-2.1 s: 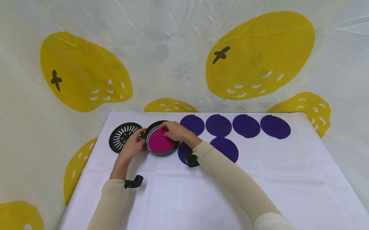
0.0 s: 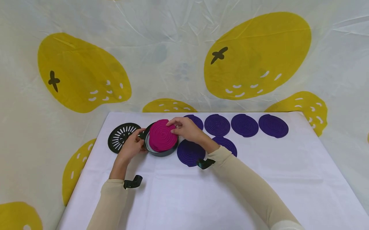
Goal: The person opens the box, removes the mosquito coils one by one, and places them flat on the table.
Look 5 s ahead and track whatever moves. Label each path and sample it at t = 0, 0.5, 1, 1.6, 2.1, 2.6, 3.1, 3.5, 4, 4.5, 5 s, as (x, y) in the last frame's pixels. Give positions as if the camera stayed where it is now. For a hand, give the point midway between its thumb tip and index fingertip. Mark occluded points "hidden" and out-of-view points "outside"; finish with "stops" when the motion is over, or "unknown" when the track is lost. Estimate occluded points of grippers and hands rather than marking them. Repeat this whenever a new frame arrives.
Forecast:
pink mosquito coil: (163, 135) (171, 133) (180, 134) (189, 136) (197, 139) (206, 141) (215, 142) (222, 142) (229, 142) (236, 143) (243, 142)
right hand: (172, 130) (180, 128) (188, 128) (198, 130) (206, 133) (216, 134) (224, 135) (231, 136) (239, 136) (247, 135) (254, 135)

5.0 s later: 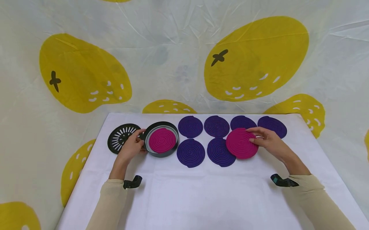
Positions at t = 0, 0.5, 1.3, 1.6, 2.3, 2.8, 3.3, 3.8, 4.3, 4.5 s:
pink mosquito coil: (242, 143) (250, 145) (253, 150) (253, 151) stops
right hand: (253, 137) (260, 137) (263, 142) (264, 143) (264, 143) (263, 142) (260, 134) (248, 131) (232, 130) (226, 130)

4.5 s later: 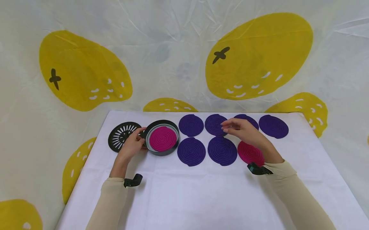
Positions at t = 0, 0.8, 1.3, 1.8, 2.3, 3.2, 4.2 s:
right hand: (227, 129) (196, 128) (185, 129) (174, 129) (168, 130) stops

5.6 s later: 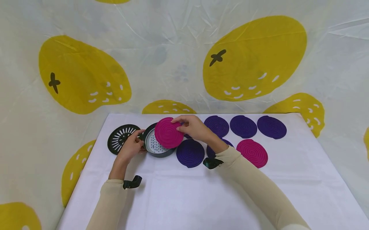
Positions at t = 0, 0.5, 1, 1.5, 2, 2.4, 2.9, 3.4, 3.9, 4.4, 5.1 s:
pink mosquito coil: (169, 133) (182, 135) (193, 136) (206, 136) (216, 136) (224, 137) (234, 139) (246, 141) (256, 141) (266, 145) (280, 150)
right hand: (178, 127) (190, 128) (203, 128) (216, 128) (227, 129) (235, 131) (247, 133) (258, 133) (270, 134) (279, 135) (290, 137)

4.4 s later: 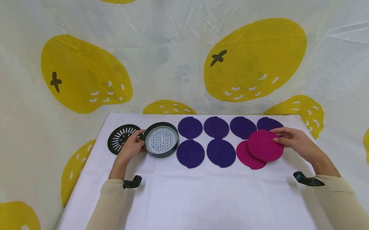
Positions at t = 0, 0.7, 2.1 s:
pink mosquito coil: (266, 146) (280, 151) (285, 155)
right hand: (278, 136) (289, 138) (291, 144)

